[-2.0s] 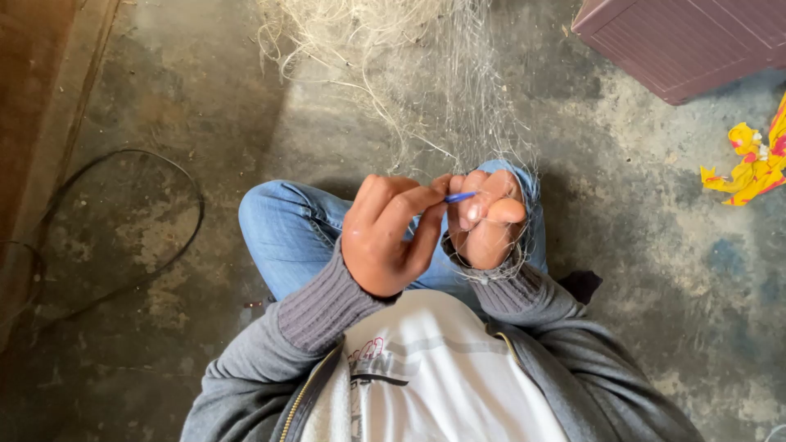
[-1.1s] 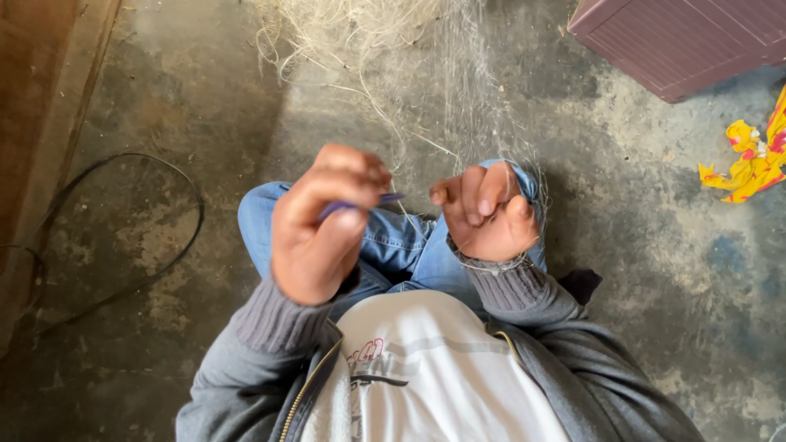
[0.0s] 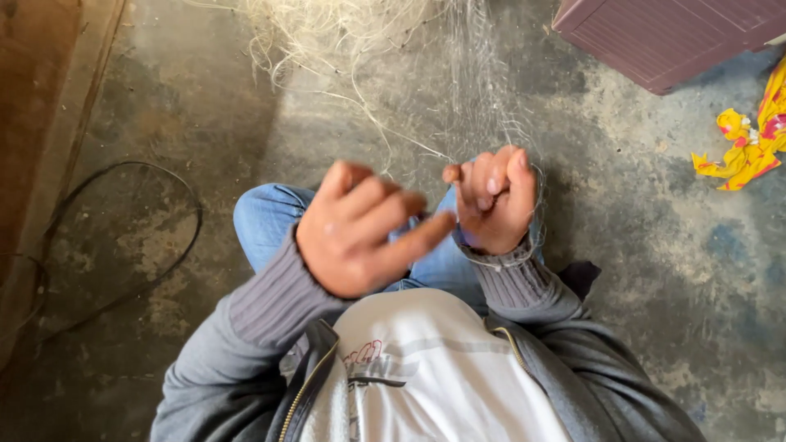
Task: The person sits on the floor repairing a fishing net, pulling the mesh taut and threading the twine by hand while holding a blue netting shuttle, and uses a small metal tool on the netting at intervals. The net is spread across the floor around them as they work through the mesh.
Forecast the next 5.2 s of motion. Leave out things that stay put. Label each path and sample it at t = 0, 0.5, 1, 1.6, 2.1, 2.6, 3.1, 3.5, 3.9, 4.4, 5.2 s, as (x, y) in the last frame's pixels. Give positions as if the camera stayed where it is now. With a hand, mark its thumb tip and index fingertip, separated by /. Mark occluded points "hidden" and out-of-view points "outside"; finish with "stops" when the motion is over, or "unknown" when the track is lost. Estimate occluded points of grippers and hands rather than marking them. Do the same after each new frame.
blue netting shuttle: (365, 243) (444, 167) (415, 203) (393, 346) (491, 387) (506, 322) stops
metal nail clipper: hidden hidden hidden hidden hidden hidden hidden hidden hidden (392, 186) (419, 194)
translucent white fishing net: (411, 61) (406, 56) (388, 49) (388, 59) (406, 56) (406, 51) (409, 54) (411, 53) (403, 53) stops
left hand: (431, 218)/(450, 210) (437, 167)/(435, 156) (411, 212)/(424, 205) (395, 349)/(408, 353) (491, 392)/(507, 371) (391, 200)/(385, 199) (395, 211)/(395, 217) (401, 219)/(404, 218) (405, 218)/(405, 210) (385, 193)/(395, 172) (446, 185)/(441, 187)
right hand: (521, 155)/(495, 191) (506, 161)/(484, 200) (484, 172)/(460, 194) (509, 181)/(464, 193) (585, 187)/(543, 170) (607, 175)/(566, 162) (615, 177)/(571, 166) (599, 163)/(560, 154) (579, 161)/(540, 155) (552, 154)/(519, 152) (546, 156)/(514, 155)

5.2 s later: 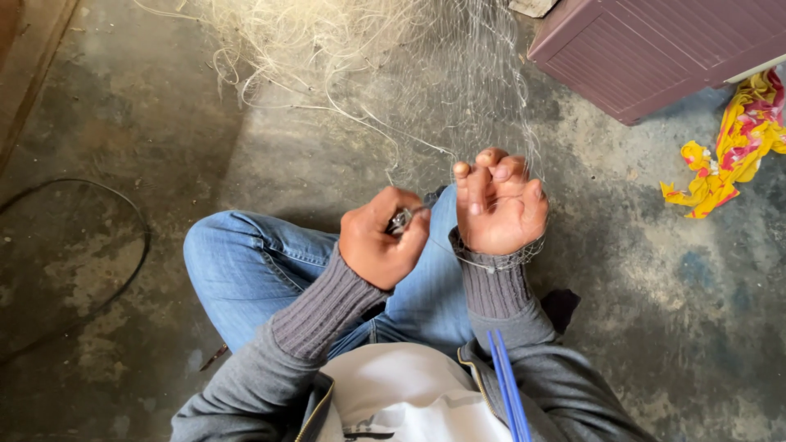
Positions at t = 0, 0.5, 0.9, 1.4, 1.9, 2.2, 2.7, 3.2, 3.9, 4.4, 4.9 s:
metal nail clipper: (398, 221) (392, 224) (397, 216) (432, 216) (439, 219) (452, 220) (453, 204) (450, 212) (430, 210) (458, 201) (457, 202)
translucent white fishing net: (381, 68) (378, 68) (368, 67) (364, 62) (375, 57) (375, 55) (372, 56) (378, 55) (377, 62) stops
left hand: (428, 212)/(423, 213) (417, 206)/(411, 223) (415, 215)/(401, 210) (450, 229)/(443, 202) (424, 227)/(430, 185) (439, 225)/(441, 203) (423, 200)/(420, 200) (446, 230)/(435, 200) (427, 223)/(422, 224) (438, 200)/(440, 191) (437, 196)/(439, 189)
right hand: (537, 182)/(503, 180) (524, 190)/(490, 186) (506, 195)/(484, 184) (442, 234)/(443, 196) (447, 238)/(439, 205) (460, 241)/(443, 212) (458, 211)/(445, 194) (477, 201)/(453, 190) (551, 194)/(491, 168) (549, 193)/(492, 171) (544, 195)/(487, 177)

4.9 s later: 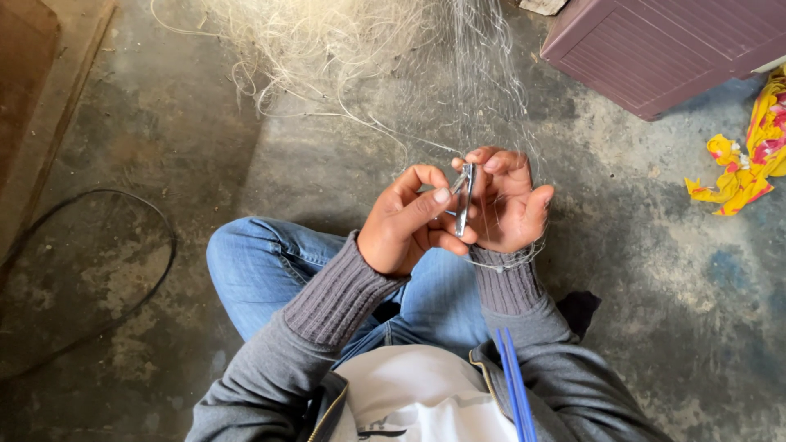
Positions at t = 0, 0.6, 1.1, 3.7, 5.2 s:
metal nail clipper: (464, 199) (461, 199) (453, 203) (362, 203) (362, 203)
translucent white fishing net: (381, 68) (380, 67) (380, 67) (319, 86) (360, 45)
left hand: (446, 194)/(448, 187) (442, 193)/(447, 184) (445, 206)/(435, 182) (178, 236)/(174, 218) (317, 217)/(337, 230)
right hand: (555, 190)/(497, 174) (548, 188)/(494, 174) (548, 189)/(489, 172) (667, 65)/(635, 72) (613, 97)/(620, 105)

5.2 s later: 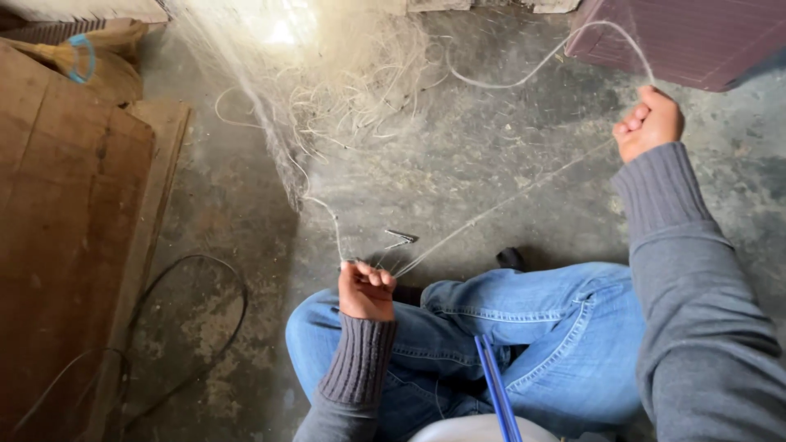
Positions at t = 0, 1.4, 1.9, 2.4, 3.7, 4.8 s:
translucent white fishing net: (362, 104) (357, 110) (348, 109) (381, 106) (345, 106) (387, 100)
left hand: (347, 262)/(365, 273) (355, 207)/(354, 200) (425, 218)/(432, 208) (422, 220)/(424, 216) (474, 223)/(475, 214) (445, 237)/(447, 231)
right hand: (642, 89)/(651, 96) (722, 100)/(710, 95) (617, 106)/(567, 146) (676, 92)/(654, 103) (498, 177)/(476, 198) (762, 97)/(736, 111)

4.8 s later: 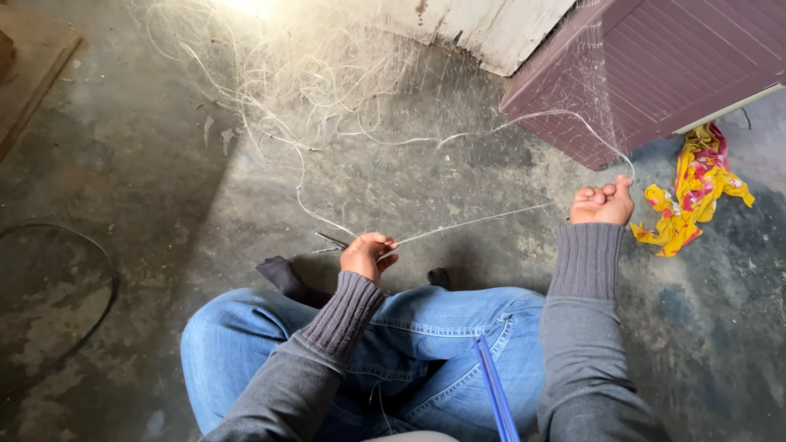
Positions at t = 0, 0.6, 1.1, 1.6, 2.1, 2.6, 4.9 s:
translucent white fishing net: (350, 98) (311, 93) (314, 95) (350, 92) (295, 102) (322, 101) (294, 108)
left hand: (381, 245)/(384, 239) (408, 236)/(412, 230) (326, 198)/(332, 192) (343, 215)/(359, 235) (394, 224)/(409, 229) (357, 210)/(373, 209) unknown
right hand: (633, 175)/(617, 181) (499, 167)/(463, 190) (598, 164)/(584, 168) (641, 183)/(625, 182) (459, 180)/(416, 206) (572, 157)/(574, 181) (584, 167)/(577, 182)

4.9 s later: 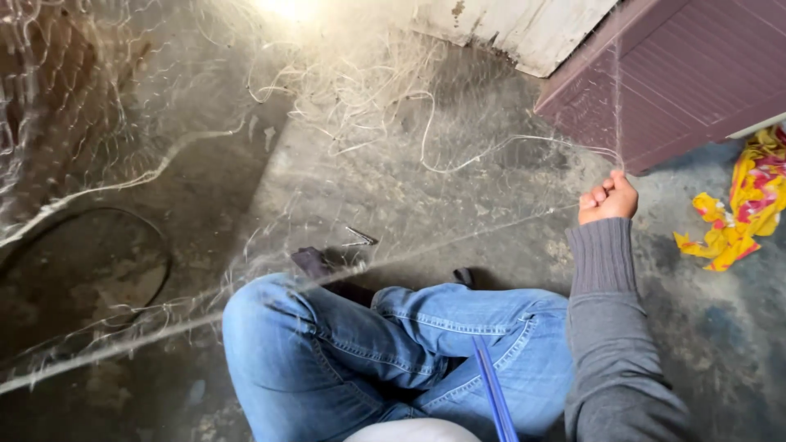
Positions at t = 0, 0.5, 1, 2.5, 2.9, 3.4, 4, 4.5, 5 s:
blue netting shuttle: (494, 389) (494, 389) (494, 389) (494, 389) (494, 389) (479, 217) (585, 328) (640, 402) (493, 109)
translucent white fishing net: (332, 104) (330, 94) (231, 97) (306, 117) (387, 104) (381, 89) (359, 93) (339, 97) (387, 59)
right hand: (624, 167)/(615, 183) (575, 147)/(575, 159) (461, 169)/(468, 181) (593, 162)/(582, 175) (592, 181)/(587, 191) (575, 189)/(569, 189) (598, 226)/(566, 212) (590, 167)/(564, 106) outside

